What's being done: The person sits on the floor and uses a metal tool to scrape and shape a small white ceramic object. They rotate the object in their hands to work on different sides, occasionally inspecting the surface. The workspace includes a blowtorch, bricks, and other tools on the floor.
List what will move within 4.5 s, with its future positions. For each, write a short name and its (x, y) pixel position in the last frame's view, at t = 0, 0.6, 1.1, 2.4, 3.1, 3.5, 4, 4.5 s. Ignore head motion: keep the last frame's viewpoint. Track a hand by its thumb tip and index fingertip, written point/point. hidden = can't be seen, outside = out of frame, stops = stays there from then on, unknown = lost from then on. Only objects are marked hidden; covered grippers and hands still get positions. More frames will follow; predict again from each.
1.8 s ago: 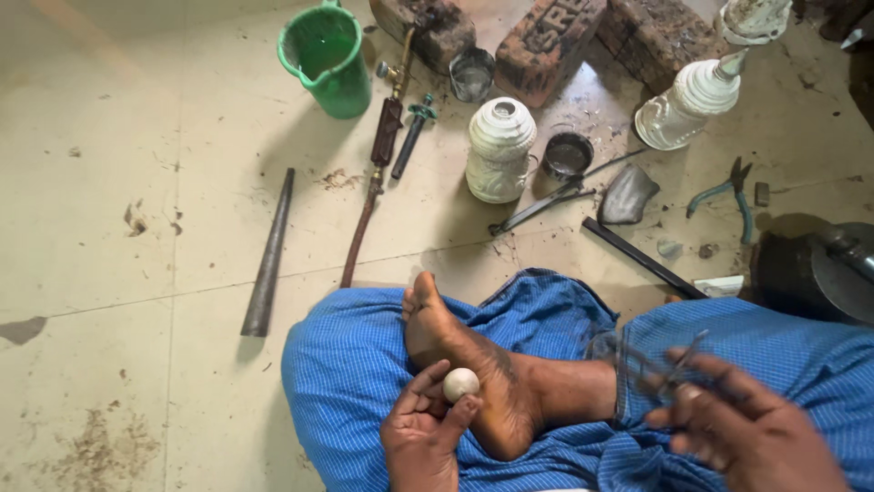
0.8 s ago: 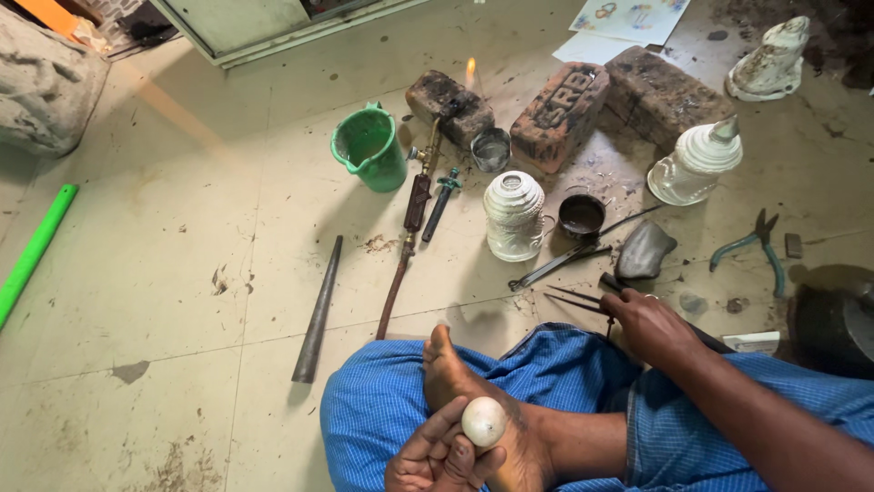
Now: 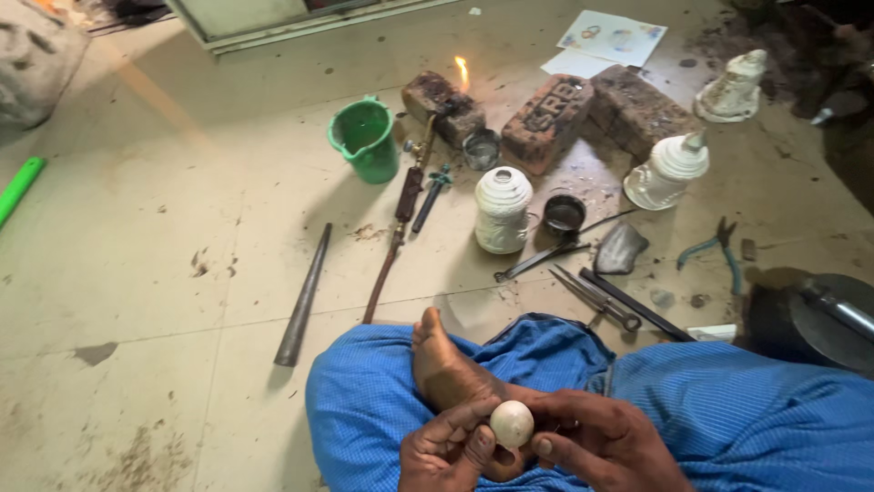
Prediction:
small silvery-white dome cup: (511, 424) (546, 449) stops
left hand: (490, 429)/(499, 407) (534, 470)/(533, 428) (533, 470)/(530, 448) (533, 476)/(516, 415) (529, 469)/(499, 394) (530, 464)/(484, 382) (527, 460)/(484, 385) (533, 464)/(506, 395)
right hand: (544, 444)/(526, 414) (574, 450)/(551, 425) (573, 457)/(558, 441) (571, 474)/(563, 439) (576, 460)/(563, 427) (573, 455)/(559, 434) (573, 453)/(559, 435) (565, 472)/(558, 454)

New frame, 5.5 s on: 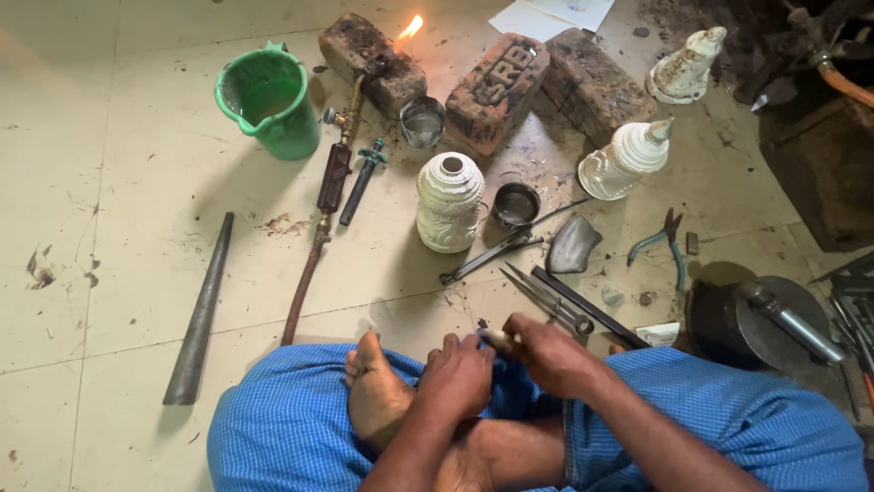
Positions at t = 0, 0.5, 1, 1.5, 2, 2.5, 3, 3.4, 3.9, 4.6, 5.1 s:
small silvery-white dome cup: (497, 339) (519, 339) (502, 317) (520, 320) (520, 320) (520, 320) (521, 312) (525, 312) (523, 347) (542, 355) (542, 361)
small silvery-white cone cap: (613, 297) (613, 297) (613, 297) (613, 297) (613, 297) (615, 290) (616, 284) (618, 278) (558, 341) (551, 341) (546, 353)
left hand: (490, 360)/(488, 355) (479, 378)/(478, 374) (458, 319)/(461, 324) (478, 320)/(471, 289) (486, 322)/(486, 300) (473, 315)/(468, 296) (530, 327)/(509, 286) (532, 325)/(523, 293) (528, 364)/(516, 312) (534, 367)/(537, 329) (543, 379)/(544, 334)
right hand: (509, 351)/(509, 342) (531, 351)/(521, 345) (508, 331)/(502, 321) (542, 300)/(542, 288) (518, 315)/(504, 295) (574, 262)/(574, 253) (613, 292)/(601, 280) (612, 294)/(614, 267) (562, 362)/(550, 332) (560, 355)/(552, 327) (555, 363)/(547, 340)

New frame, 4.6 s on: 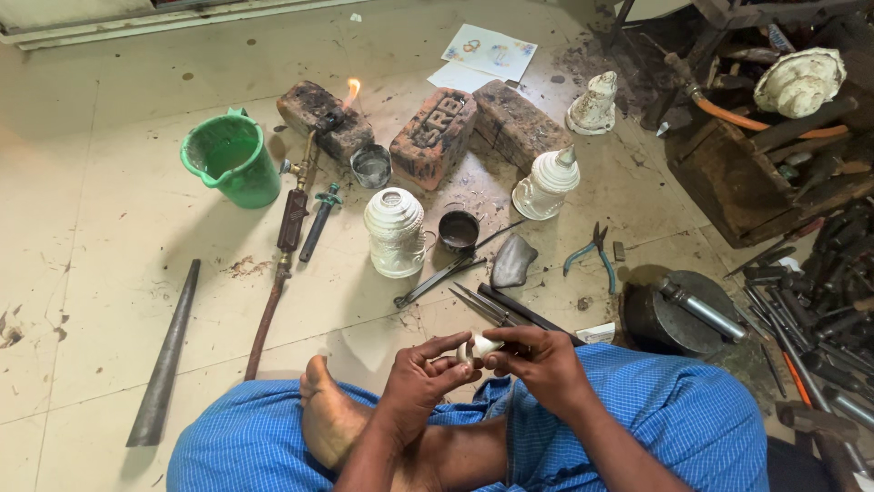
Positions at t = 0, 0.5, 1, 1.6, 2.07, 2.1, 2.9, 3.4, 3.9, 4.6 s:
small silvery-white cone cap: (485, 346) (478, 355) stops
left hand: (467, 369)/(470, 335) (475, 379)/(474, 338) (475, 382)/(474, 341) (479, 381)/(479, 340) (480, 382)/(480, 343) (480, 382)/(480, 343) (475, 379)/(475, 345) (462, 356)/(475, 341) (467, 365)/(475, 346) (475, 381)/(476, 347)
right hand: (493, 358)/(485, 334) (486, 364)/(478, 343) (490, 367)/(481, 348) (490, 368)/(482, 348) (493, 368)/(483, 350) (494, 369)/(483, 350) (491, 368)/(481, 350) (501, 368)/(487, 340) (495, 368)/(486, 354) (491, 373)/(481, 352)

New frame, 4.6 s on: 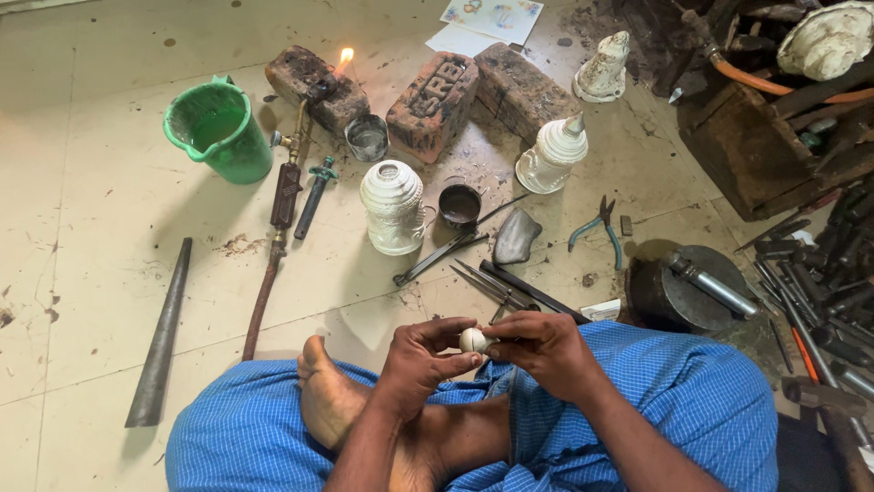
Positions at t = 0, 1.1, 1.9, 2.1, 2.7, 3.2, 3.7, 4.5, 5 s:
small silvery-white dome cup: (467, 342) (467, 343) (465, 339) (466, 340) (468, 340) (471, 341) (470, 345) (473, 343) (448, 331)
small silvery-white cone cap: (479, 342) (480, 342) (477, 340) (478, 340) (480, 341) (487, 342) (485, 348) (487, 344) (461, 329)
left hand: (476, 361)/(476, 326) (477, 362)/(475, 327) (473, 358)/(472, 324) (473, 358)/(473, 325) (475, 361)/(475, 325) (477, 358)/(474, 317) (472, 358)/(466, 302) (473, 358)/(476, 328) (441, 326)/(455, 316)
right hand: (492, 352)/(482, 332) (494, 350)/(488, 331) (491, 350)/(484, 334) (492, 350)/(485, 334) (497, 350)/(489, 333) (486, 368)/(481, 309) (478, 372)/(483, 299) (478, 368)/(487, 287) (499, 342)/(507, 273)

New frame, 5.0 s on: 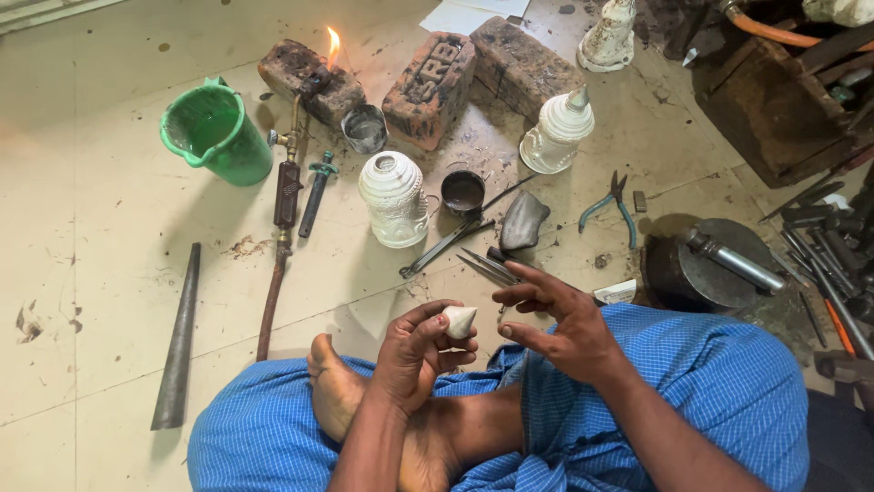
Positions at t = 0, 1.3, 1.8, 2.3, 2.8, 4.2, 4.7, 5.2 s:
small silvery-white dome cup: (451, 323) (466, 334) (468, 330) (470, 334) (472, 334) (470, 335) (448, 311) (433, 297)
small silvery-white cone cap: (463, 320) (478, 334) (483, 331) (486, 335) (488, 335) (487, 337) (463, 306) (448, 291)
left hand: (442, 318)/(457, 307) (466, 335)/(473, 318) (474, 343)/(473, 314) (474, 347)/(473, 309) (475, 347)/(461, 293) (471, 349)/(476, 318) (461, 325)/(449, 294) (450, 311)/(433, 283)
right hand: (502, 332)/(507, 260) (491, 347)/(486, 323) (492, 347)/(486, 314) (479, 361)/(475, 305) (478, 359)/(478, 292) (477, 360)/(477, 287) (516, 301)/(542, 236) (523, 288)/(537, 243)

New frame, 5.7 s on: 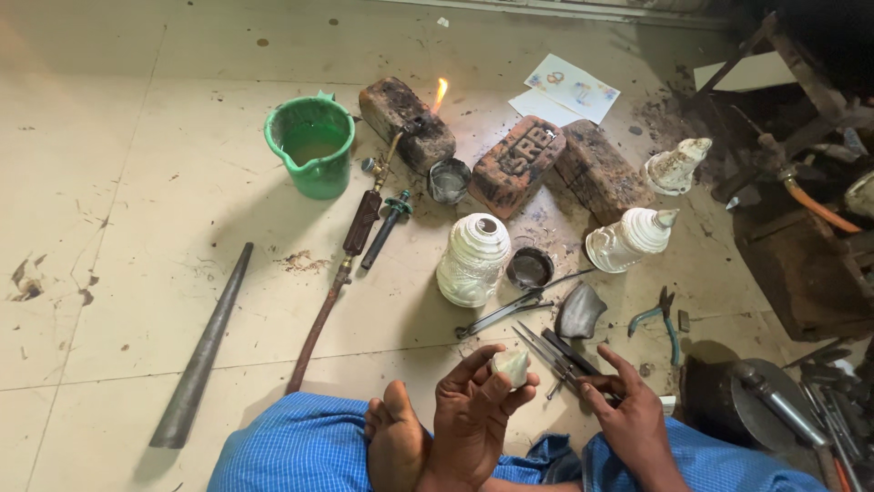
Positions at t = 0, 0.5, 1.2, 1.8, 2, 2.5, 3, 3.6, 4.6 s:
small silvery-white dome cup: (503, 370) (527, 380) (566, 399) (571, 396) (571, 394) (569, 392) (565, 389) (559, 387) (524, 367)
small silvery-white cone cap: (515, 364) (545, 378) (568, 395) (579, 388) (612, 365) hidden hidden hidden (562, 392)
left hand: (499, 376)/(503, 349) (542, 401)/(532, 365) (578, 418)/(569, 384) (576, 415)/(569, 377) (574, 410)/(567, 368) (571, 412)/(569, 368) (566, 412)/(563, 366) (562, 402)/(558, 365) (533, 385)/(519, 346)
right hand: (587, 389)/(602, 348) (584, 387)/(595, 346) (580, 397)/(570, 376) (601, 391)/(591, 378) (629, 373)/(619, 361) (566, 397)/(558, 386) (537, 383)/(531, 379) (557, 368)/(558, 358) (563, 363)/(559, 352)

